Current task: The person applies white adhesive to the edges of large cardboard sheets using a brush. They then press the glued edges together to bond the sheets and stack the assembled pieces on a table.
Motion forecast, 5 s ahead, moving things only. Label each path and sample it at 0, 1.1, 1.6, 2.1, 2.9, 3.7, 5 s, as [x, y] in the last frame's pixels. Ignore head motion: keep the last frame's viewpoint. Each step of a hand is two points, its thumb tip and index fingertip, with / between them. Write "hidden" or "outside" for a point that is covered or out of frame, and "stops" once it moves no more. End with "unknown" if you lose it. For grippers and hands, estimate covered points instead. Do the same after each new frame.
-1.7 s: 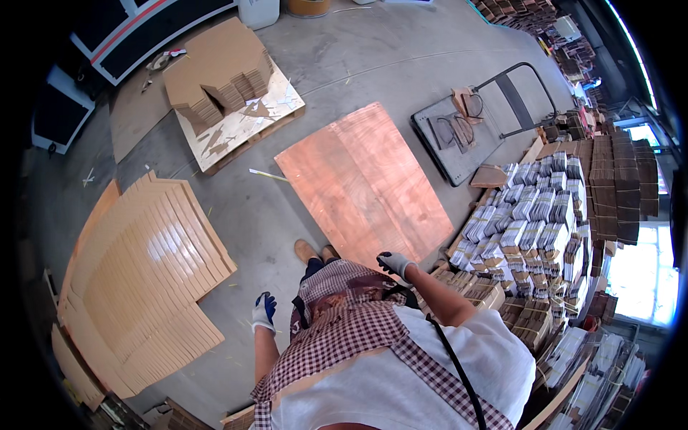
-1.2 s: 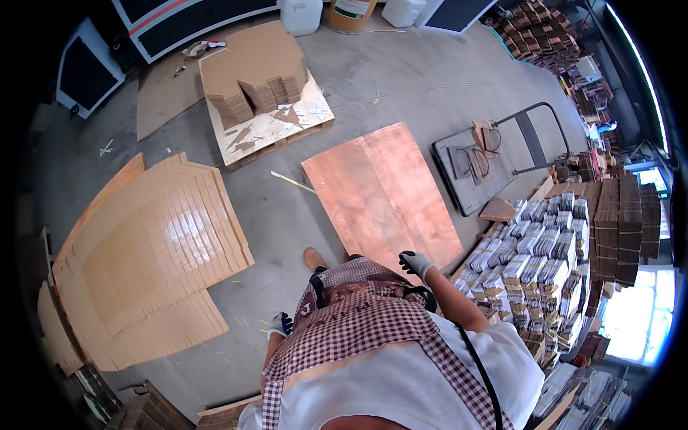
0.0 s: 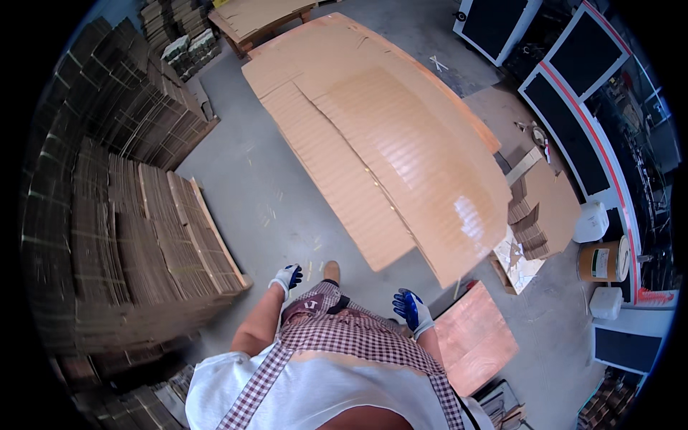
fanned bunch of glued cardboard sheets: [365, 129] [370, 129] [378, 139] [379, 137] [382, 127] [375, 136] [365, 137]
fanned bunch of glued cardboard sheets: [446, 210] [446, 210] [446, 210] [446, 210] [443, 201] [444, 199] [434, 192]
left hand: [298, 263]/[302, 269] [276, 109]/[288, 119] [282, 112]/[292, 123] [282, 108]/[292, 120] [279, 100]/[291, 113] [376, 52]/[382, 51] [423, 66]/[420, 70]
right hand: [408, 294]/[401, 292] [311, 168]/[303, 169] [289, 170]/[285, 168] [297, 165]/[300, 164] [304, 143]/[313, 146] [287, 143]/[302, 154] [279, 119]/[295, 137]

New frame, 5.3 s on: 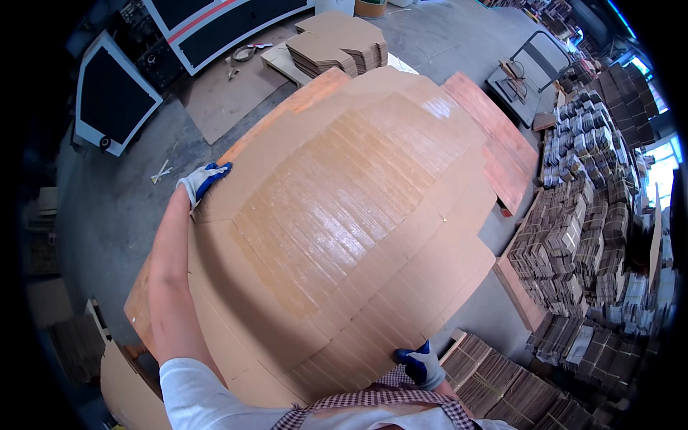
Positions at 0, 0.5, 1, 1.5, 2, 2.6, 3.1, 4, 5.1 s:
small bunch of flat cardboard sheets: [242, 339] [242, 337] [240, 339] [240, 338] [241, 336] [231, 338] [231, 340] [296, 364] [264, 384]
fanned bunch of glued cardboard sheets: [312, 247] [308, 252] [309, 247] [310, 248] [313, 249] [303, 254] [284, 208] [266, 215] [257, 228]
fanned bunch of glued cardboard sheets: [414, 145] [411, 144] [420, 146] [421, 145] [421, 146] [418, 143] [407, 161] stops
left hand: [229, 168]/[227, 175] [234, 173]/[233, 179] [228, 171]/[227, 178] [227, 168]/[230, 172] [232, 171]/[231, 179] [215, 181]/[215, 186] [168, 211]/[174, 210] [168, 293]/[162, 302] outside
right hand: [402, 352]/[405, 327] [403, 344]/[405, 327] [406, 360]/[405, 336] [403, 361]/[405, 338] [409, 356]/[408, 334] [404, 337]/[402, 317] [392, 286]/[381, 266] [381, 191]/[378, 182] [369, 330]/[362, 322]

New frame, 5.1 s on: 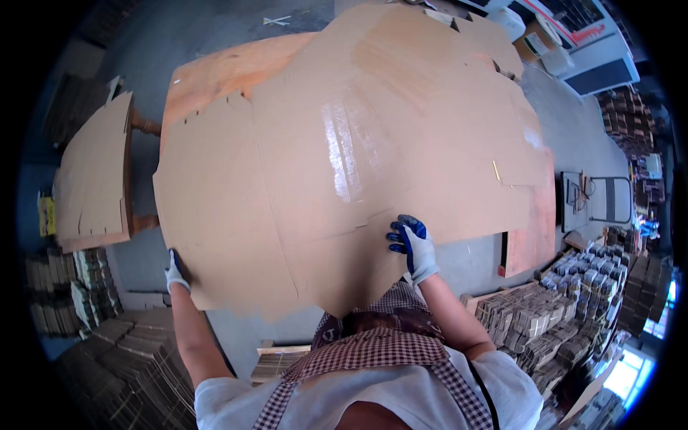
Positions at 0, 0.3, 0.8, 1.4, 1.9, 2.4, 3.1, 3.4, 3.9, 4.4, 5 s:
small bunch of flat cardboard sheets: [258, 204] [273, 187] [283, 202] [280, 225] [288, 224] [276, 212] [273, 207] [273, 206] [277, 203] stops
fanned bunch of glued cardboard sheets: [387, 91] [401, 88] [404, 94] [397, 95] [402, 100] [401, 103] [401, 104] [400, 102] [406, 97] [400, 97] [401, 89]
left hand: [180, 270]/[182, 253] [186, 250]/[194, 239] [208, 281]/[219, 276] [244, 328]/[251, 319] [231, 320]/[236, 312] [200, 286]/[206, 283] [202, 275]/[214, 270] [202, 276]/[213, 272] [202, 276]/[213, 270] [201, 278]/[214, 274] [202, 281]/[212, 278]
right hand: [402, 226]/[401, 217] [419, 229]/[422, 219] [421, 226]/[420, 220] [371, 281]/[367, 279] [384, 248]/[378, 240] [384, 245]/[379, 237] [373, 267]/[382, 250] [375, 264]/[385, 248] [379, 267]/[386, 252] [407, 265]/[406, 261] [408, 268]/[405, 259]

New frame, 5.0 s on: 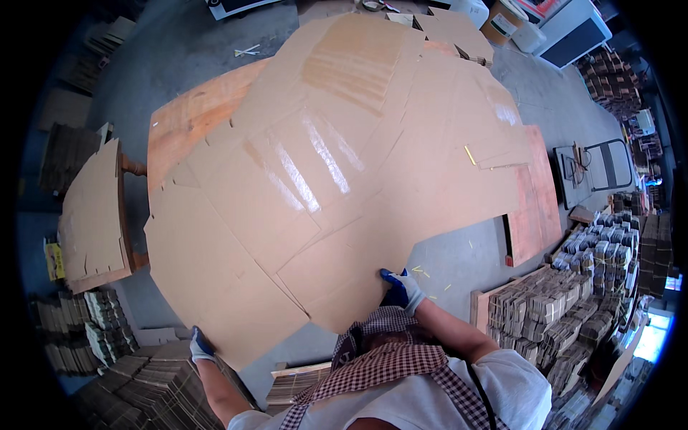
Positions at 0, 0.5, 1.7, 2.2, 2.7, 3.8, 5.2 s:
small bunch of flat cardboard sheets: [242, 231] [255, 260] [249, 267] [251, 276] [248, 298] [517, 263] [642, 320]
fanned bunch of glued cardboard sheets: [339, 97] [336, 106] [354, 66] stops
left hand: [194, 325]/[203, 321] [207, 340]/[213, 334] [213, 332]/[220, 323] [203, 334]/[212, 325] [203, 338]/[212, 328] [331, 315]/[352, 290] [656, 306]/[655, 305]
right hand: [384, 271]/[380, 263] [399, 282]/[398, 291] [336, 291]/[337, 293] [308, 301]/[304, 292] [298, 322]/[293, 312] [508, 353]/[509, 343] [618, 390]/[623, 386]

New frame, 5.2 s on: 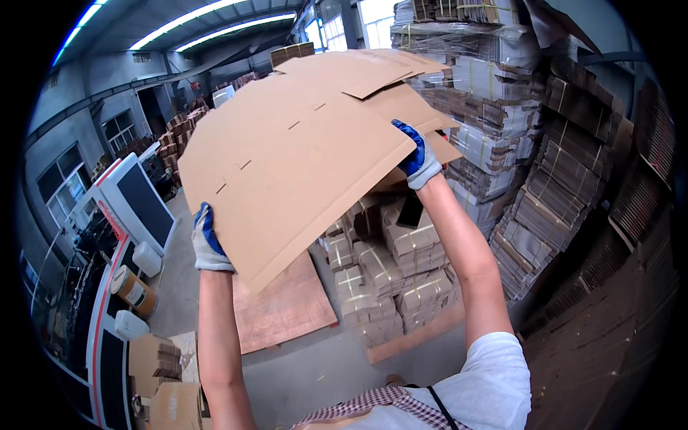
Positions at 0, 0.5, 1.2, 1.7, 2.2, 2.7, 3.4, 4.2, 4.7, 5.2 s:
small bunch of flat cardboard sheets: [301, 145] [343, 160] [239, 260] [252, 320] [282, 337] [279, 336] [271, 336] stops
fanned bunch of glued cardboard sheets: [177, 406] [177, 406] [177, 406] [177, 406] [177, 406] [177, 406] [177, 406] [179, 419] [191, 420] [202, 427]
left hand: [207, 205]/[220, 192] [274, 191]/[281, 186] [225, 337]/[214, 334] [249, 370]/[248, 367] [288, 376]/[289, 378] [290, 375]/[293, 378] [296, 388]/[300, 391] [213, 425]/[195, 426] outside/[198, 428] outside
right hand: [406, 128]/[394, 123] [421, 131]/[412, 130] [312, 216]/[302, 218] [303, 294]/[298, 298] [330, 328]/[331, 330] [344, 338]/[343, 341] [295, 361]/[296, 366] [219, 408]/[228, 408] [218, 407]/[225, 408] [215, 403]/[222, 405]

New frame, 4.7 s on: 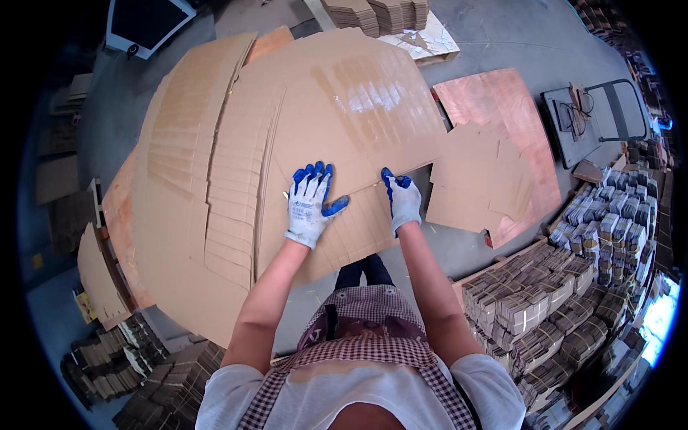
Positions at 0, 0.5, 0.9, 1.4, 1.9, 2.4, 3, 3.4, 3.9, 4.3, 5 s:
fanned bunch of glued cardboard sheets: [188, 177] [188, 177] [188, 177] [193, 217] [188, 220] [183, 213] [187, 208] [189, 204] [187, 189] [191, 175] [203, 162]
left hand: [344, 200]/[330, 167] [342, 215]/[332, 186] [173, 254]/[157, 246] [169, 269]/[152, 263] [168, 269]/[150, 262] [152, 244]/[137, 234] [161, 236]/[150, 224] [159, 236]/[148, 225] [141, 235]/[139, 223] [252, 108]/[259, 87] [283, 76]/[281, 76]
right hand: [387, 176]/[390, 187] [393, 168]/[396, 183] [324, 221]/[319, 215] [214, 251]/[221, 240] [211, 246]/[217, 237] [270, 250]/[280, 232] [272, 237]/[287, 223] [268, 231]/[281, 219] [280, 221]/[282, 211] [283, 206]/[288, 190] [265, 194]/[275, 179]

